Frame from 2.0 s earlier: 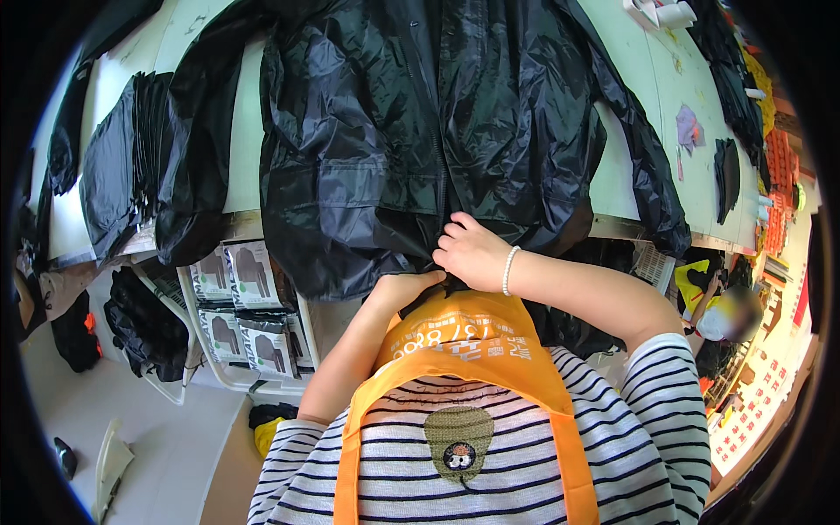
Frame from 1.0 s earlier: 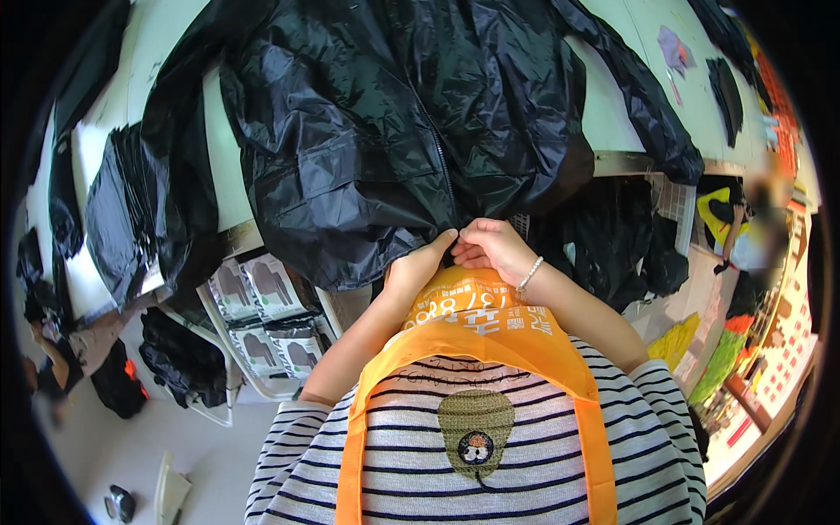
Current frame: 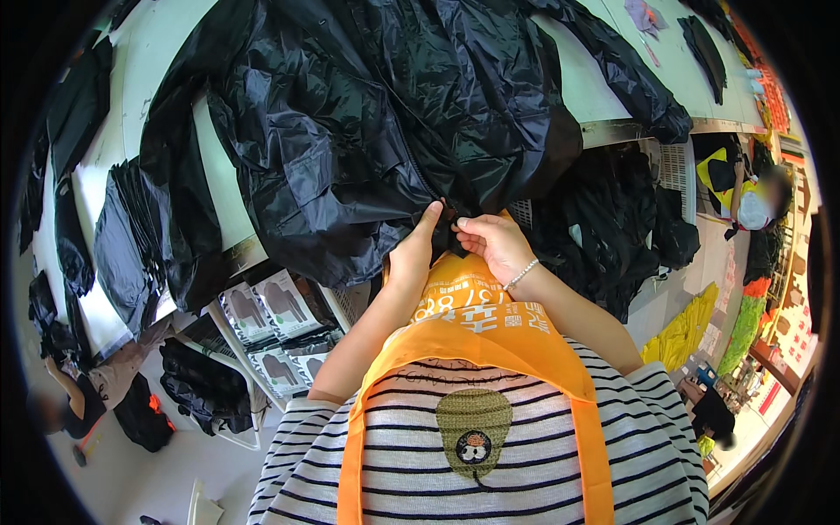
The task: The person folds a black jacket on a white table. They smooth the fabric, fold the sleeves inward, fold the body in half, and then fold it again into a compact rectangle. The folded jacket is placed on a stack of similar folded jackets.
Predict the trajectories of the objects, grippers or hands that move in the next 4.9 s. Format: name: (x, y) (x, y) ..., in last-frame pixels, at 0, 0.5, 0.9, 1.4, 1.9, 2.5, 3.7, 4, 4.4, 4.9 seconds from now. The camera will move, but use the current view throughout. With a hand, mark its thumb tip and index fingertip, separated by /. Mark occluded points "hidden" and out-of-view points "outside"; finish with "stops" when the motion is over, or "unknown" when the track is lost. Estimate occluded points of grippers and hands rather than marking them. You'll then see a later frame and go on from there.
black jacket: (387, 98) (387, 99) (386, 105) (389, 105) (389, 103) (382, 101) (388, 90) (377, 83) (373, 77) (350, 67)
left hand: (434, 206)/(440, 206) (437, 215)/(445, 219) (445, 220)/(447, 229) (438, 223)/(435, 244) (441, 264)/(425, 257) (450, 285)/(429, 282) (456, 205)/(425, 172) (451, 211)/(430, 186) (329, 34)/(306, 58) (327, 22)/(323, 41)
right hand: (462, 219)/(460, 224) (462, 218)/(459, 221) (461, 216)/(458, 220) (448, 230)/(450, 234) (426, 165)/(423, 161) (414, 111)/(409, 102) (385, 62)/(384, 56) (337, 3)/outside (366, 16)/(377, 9) (341, 22)/(339, 17)

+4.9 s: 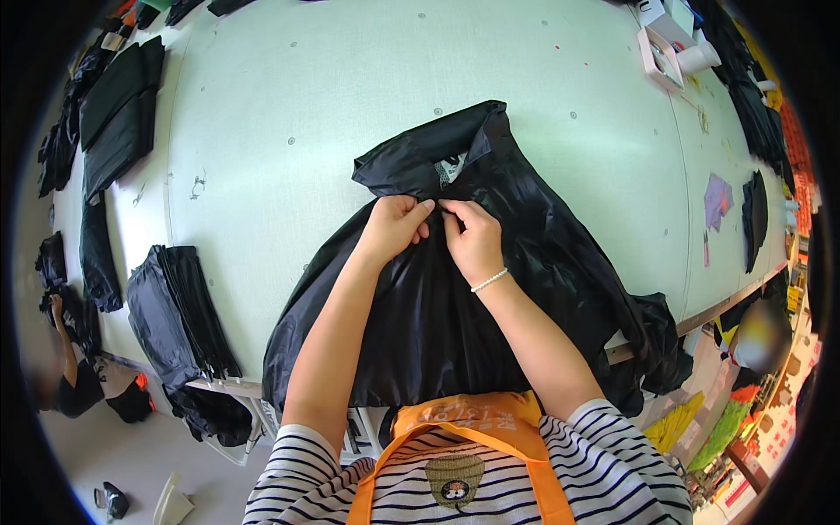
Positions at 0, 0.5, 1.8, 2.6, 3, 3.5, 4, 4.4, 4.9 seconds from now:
black jacket: (446, 282) (442, 289) (463, 230) (454, 222) (451, 230) (463, 244) (477, 274) (469, 281) (459, 278)
left hand: (431, 201)/(422, 226) (421, 196)/(420, 222) (403, 187)/(381, 191) (452, 179)/(443, 201) (445, 236)/(436, 215) (461, 302)/(442, 298) (479, 330)/(465, 349) (476, 331)/(466, 346) (448, 361)/(425, 347)
right hand: (447, 212)/(446, 202) (427, 219)/(436, 213) (507, 179)/(518, 170) (453, 203)/(459, 196) (456, 201)/(462, 197) (470, 237)/(486, 236) (490, 350)/(491, 344) (474, 356)/(486, 347) (472, 326)/(477, 322)

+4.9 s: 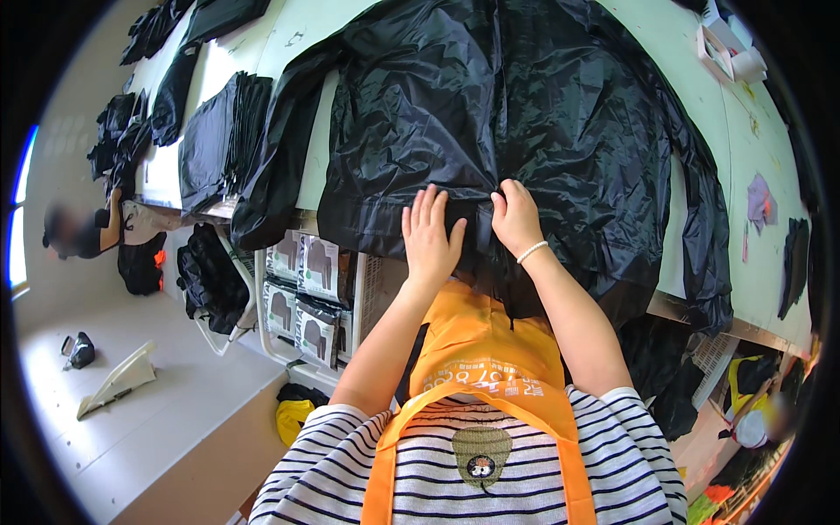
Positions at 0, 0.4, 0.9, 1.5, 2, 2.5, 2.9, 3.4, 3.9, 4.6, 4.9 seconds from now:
black jacket: (492, 131) (499, 147) (516, 130) (508, 130) (507, 124) (498, 126) (507, 129) (498, 130) (594, 181) (532, 388) (578, 418)
left hand: (460, 221)/(441, 192) (449, 210)/(419, 177) (472, 215)/(465, 212) (480, 251)/(490, 258) (494, 259)/(497, 262) (501, 263)/(504, 266) (483, 269)/(483, 281) (412, 240)/(368, 230) (610, 345)/(619, 284) outside (335, 502)/(354, 504)
right hand: (494, 193)/(501, 194) (567, 238)/(600, 211) (555, 215)/(570, 209) (525, 251)/(529, 236) (514, 264)/(520, 255) (507, 276)/(506, 262) (520, 277)/(511, 262) (660, 137)/(668, 130) (625, 180)/(612, 176) (706, 407)/(708, 400) (747, 455)/(753, 452)

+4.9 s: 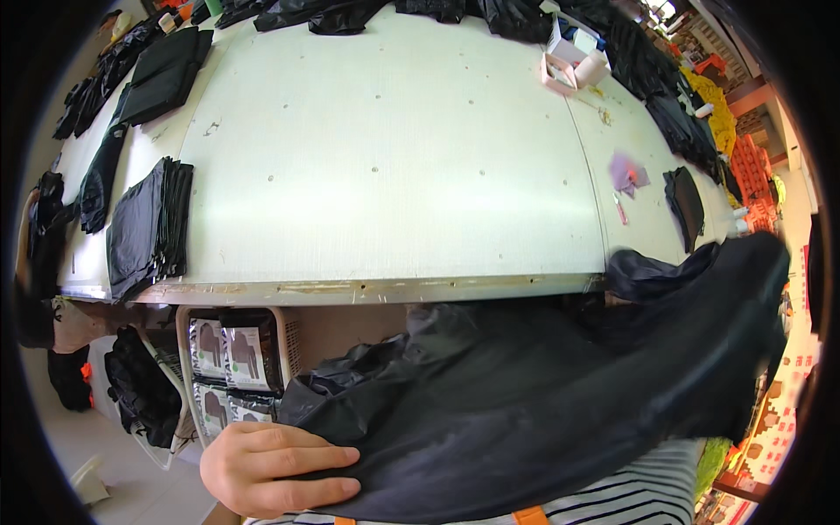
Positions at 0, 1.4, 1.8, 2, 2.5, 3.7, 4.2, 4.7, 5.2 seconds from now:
black jacket: (525, 394) (351, 221) (346, 219) (355, 221) (355, 221) (361, 199) (365, 206) (371, 203) (362, 180)
left hand: (312, 487)/(330, 479) (237, 241)/(214, 221) (223, 189)/(206, 164) (231, 183)/(218, 159) (218, 254)/(211, 252) (223, 318)/(227, 328) (202, 322)/(219, 315) (157, 274)/(173, 260) (214, 227)/(210, 237)
right hand: (717, 335)/(721, 330) (463, 208)/(480, 180) (464, 140)/(478, 119) (429, 142)/(438, 117) (465, 179)/(472, 153) (488, 233)/(488, 208) (527, 299)/(517, 258) (588, 233)/(583, 223) (561, 192)/(559, 204)

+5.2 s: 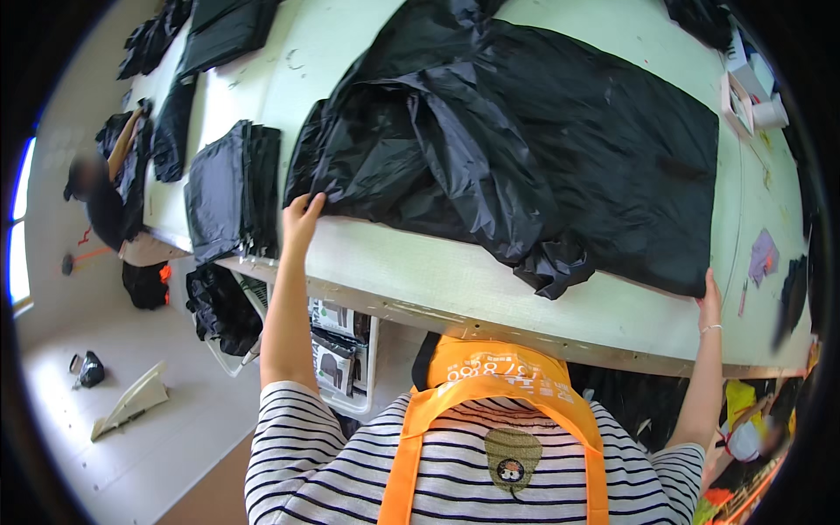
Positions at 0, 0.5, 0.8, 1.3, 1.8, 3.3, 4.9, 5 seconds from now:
black jacket: (512, 157) (525, 183) (530, 181) (541, 184) (558, 187) (538, 210) (489, 224) (495, 231)
left hand: (321, 196)/(316, 201) (334, 221)/(320, 224) (334, 216)/(319, 218) (317, 219)/(310, 211) (520, 211)/(518, 159) (325, 184)/(319, 160) (318, 176)/(318, 153) (317, 170)/(318, 148)
right hand: (710, 268)/(700, 270) (688, 306)/(701, 304) (572, 328)/(564, 307) (708, 252)/(706, 241) (706, 280)/(708, 280) (715, 263)/(709, 239) (753, 336)/(754, 328) (736, 353)/(737, 345)

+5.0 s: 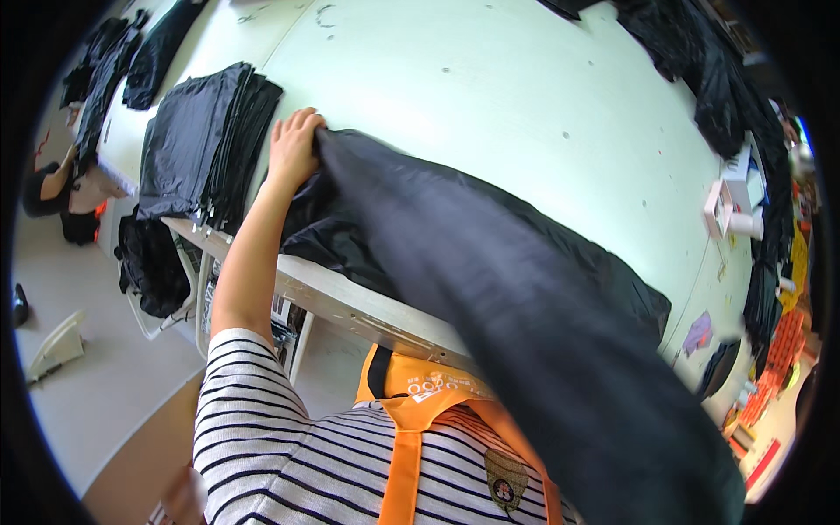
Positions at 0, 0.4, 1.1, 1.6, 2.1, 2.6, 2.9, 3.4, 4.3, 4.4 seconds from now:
black jacket: (472, 262) (510, 291) (538, 289) (548, 289) (566, 315) (479, 264) (481, 266) (483, 269) (498, 272) (500, 267)
left hand: (313, 147)/(324, 124) (319, 184)/(327, 176) (475, 280)/(493, 223) (575, 345)/(604, 306) (580, 353)/(598, 312) (517, 259)/(521, 267) (506, 243)/(519, 261) (497, 232)/(515, 245) (513, 307)/(533, 258) (513, 304)/(527, 252)
right hand: (662, 411)/(662, 405) (653, 513)/(657, 501) (638, 320)/(631, 329) (615, 326)/(633, 329) (639, 359)/(650, 350) (503, 293)/(515, 285) (514, 297)/(525, 282) (530, 293)/(567, 271) (533, 291)/(551, 266) (583, 300)/(592, 282)

